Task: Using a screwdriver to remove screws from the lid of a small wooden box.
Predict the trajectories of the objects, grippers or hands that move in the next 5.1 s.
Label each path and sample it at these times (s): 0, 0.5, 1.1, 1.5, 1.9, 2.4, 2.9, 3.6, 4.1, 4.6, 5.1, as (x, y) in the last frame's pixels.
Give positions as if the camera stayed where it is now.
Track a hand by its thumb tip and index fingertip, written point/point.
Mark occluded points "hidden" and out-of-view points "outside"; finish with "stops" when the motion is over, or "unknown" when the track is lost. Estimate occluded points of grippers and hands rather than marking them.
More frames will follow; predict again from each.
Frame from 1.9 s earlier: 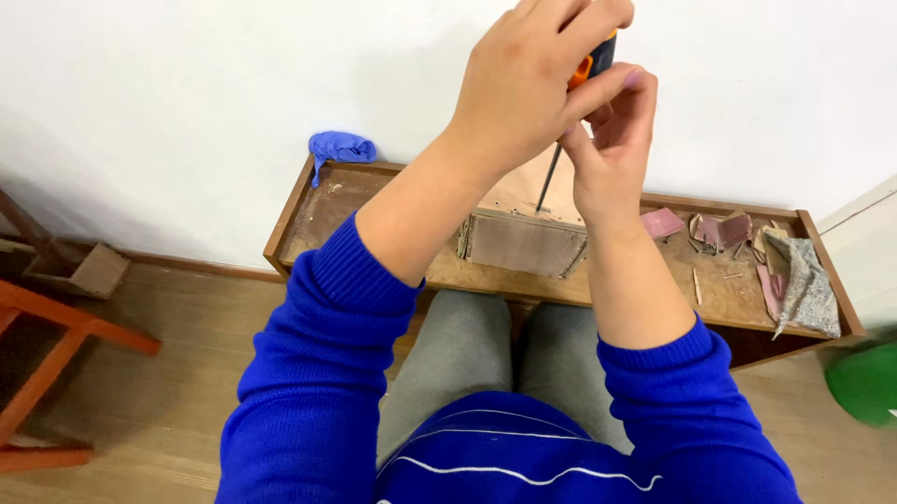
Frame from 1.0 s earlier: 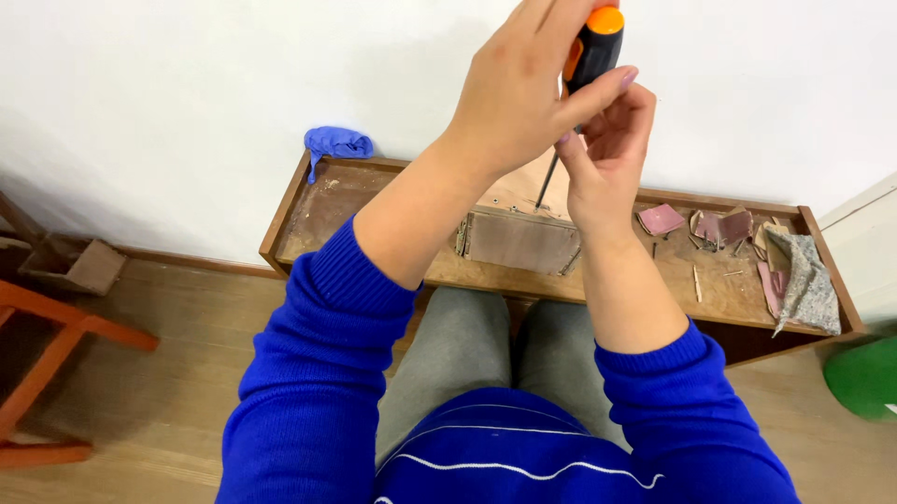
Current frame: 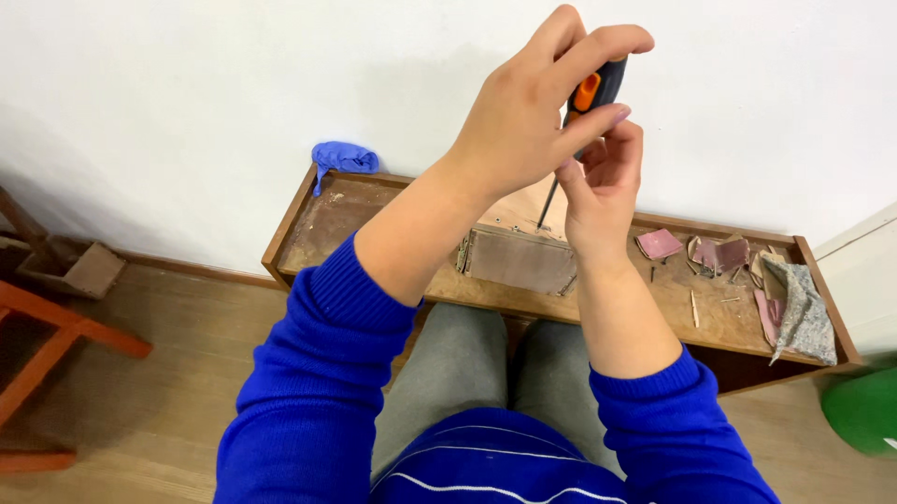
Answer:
black and orange screwdriver: (583, 118) (586, 109) (586, 120) (583, 104) (580, 105) (557, 85) (546, 82) (541, 88) (540, 90) (542, 93) (538, 98)
left hand: (612, 111)/(641, 48) (614, 107)/(639, 45) (636, 120)/(635, 42) (605, 103)/(600, 27) (605, 101)/(589, 44) (579, 78)/(547, 18) (565, 74)/(528, 12) (561, 82)/(522, 19) (559, 84)/(521, 25) (558, 90)/(515, 10) (558, 93)/(517, 11)
right hand: (563, 148)/(593, 129) (569, 152)/(590, 125) (572, 155)/(591, 122) (537, 212)/(549, 197) (528, 222)/(543, 229) (544, 224)/(533, 214) (534, 225)/(534, 220) (535, 225)/(533, 215) (544, 224)/(533, 218) (538, 225)/(534, 221) (549, 227)/(534, 225)

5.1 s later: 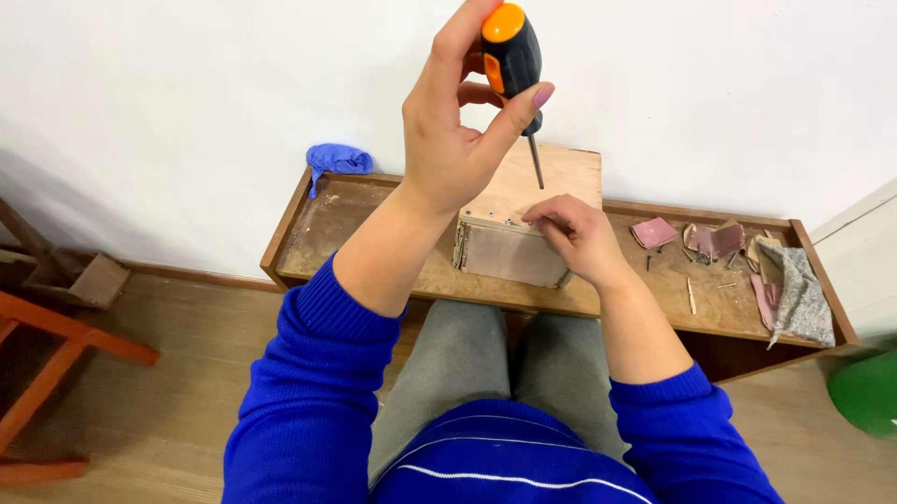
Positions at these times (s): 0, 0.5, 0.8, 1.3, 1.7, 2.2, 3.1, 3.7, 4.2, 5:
black and orange screwdriver: (521, 92) (520, 94) (511, 95) (462, 93) (485, 116) (502, 120) (527, 122) (531, 122) (526, 114) (541, 113)
small dark metal screw: (533, 221) (532, 217) (532, 216) (653, 224) (642, 244) (629, 268) (629, 268) (627, 265) (634, 261) (658, 245)
left hand: (541, 87)/(496, 8) (538, 93)/(493, 6) (530, 90)/(483, 7) (480, 90)/(430, 5) (504, 110)/(480, 27) (522, 114)/(503, 32) (557, 119)/(560, 53) (544, 103)/(549, 61) (547, 83)/(556, 33) (560, 73)/(548, 66)
right hand: (544, 220)/(528, 219) (533, 218)/(534, 219) (542, 216)/(535, 212) (649, 230)/(658, 221) (656, 260)/(656, 251) (653, 254)/(657, 247) (656, 213)/(652, 208) (635, 269)/(637, 267) (664, 220)/(673, 216) (508, 107)/(517, 84)

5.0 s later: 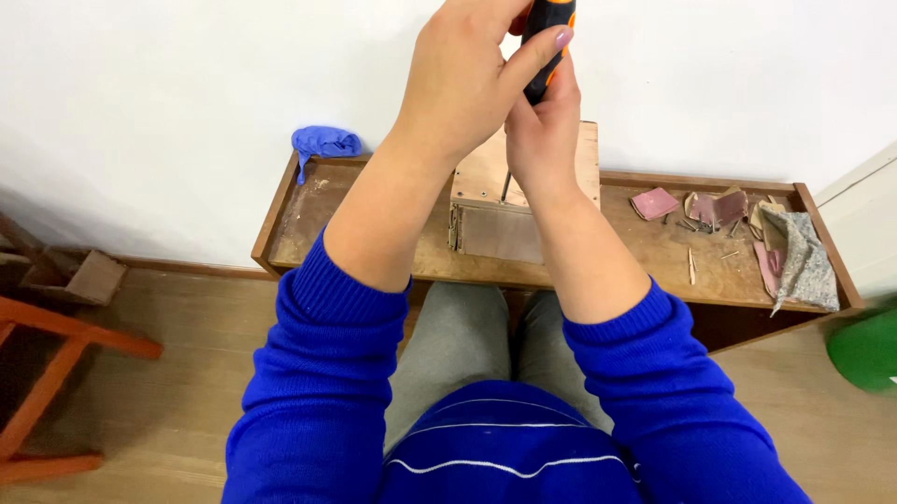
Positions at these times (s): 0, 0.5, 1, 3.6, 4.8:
black and orange screwdriver: (537, 81) (511, 75) (535, 86) hidden (540, 118)
small dark metal screw: (503, 203) (504, 201) (507, 206) hidden (512, 223)
left hand: (558, 35)/(544, 27) (487, 125)/(490, 129) (493, 155)/(503, 138) (502, 203)/(511, 189) (495, 173)/(507, 155)
right hand: (501, 76)/(510, 50) (478, 54)/(500, 62) (521, 9)/(539, 35) unknown

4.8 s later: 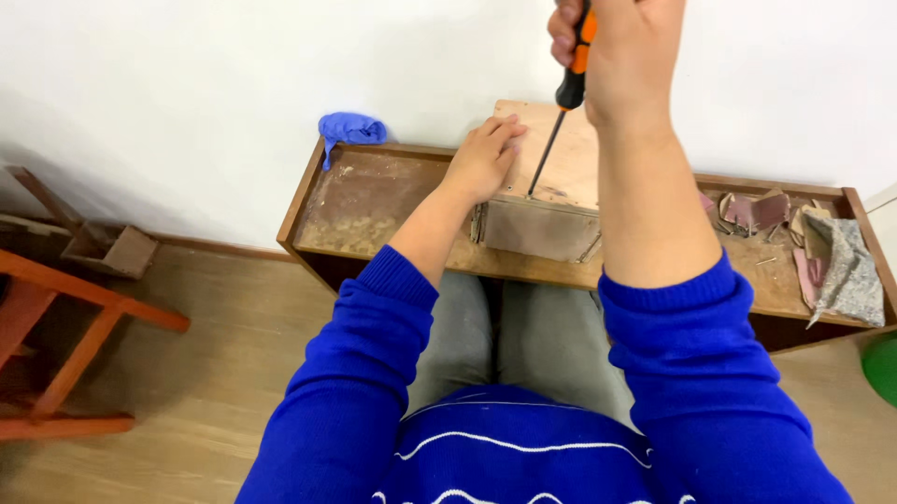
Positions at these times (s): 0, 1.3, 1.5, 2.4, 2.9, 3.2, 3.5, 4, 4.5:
black and orange screwdriver: (573, 81) (577, 74) (587, 70) (591, 61) (605, 82) (596, 70) (600, 93) (584, 73) (602, 57)
right hand: outside/(594, 1) outside/(584, 21) outside outside outside/(641, 17) outside outside/(631, 32) outside/(605, 8) outside

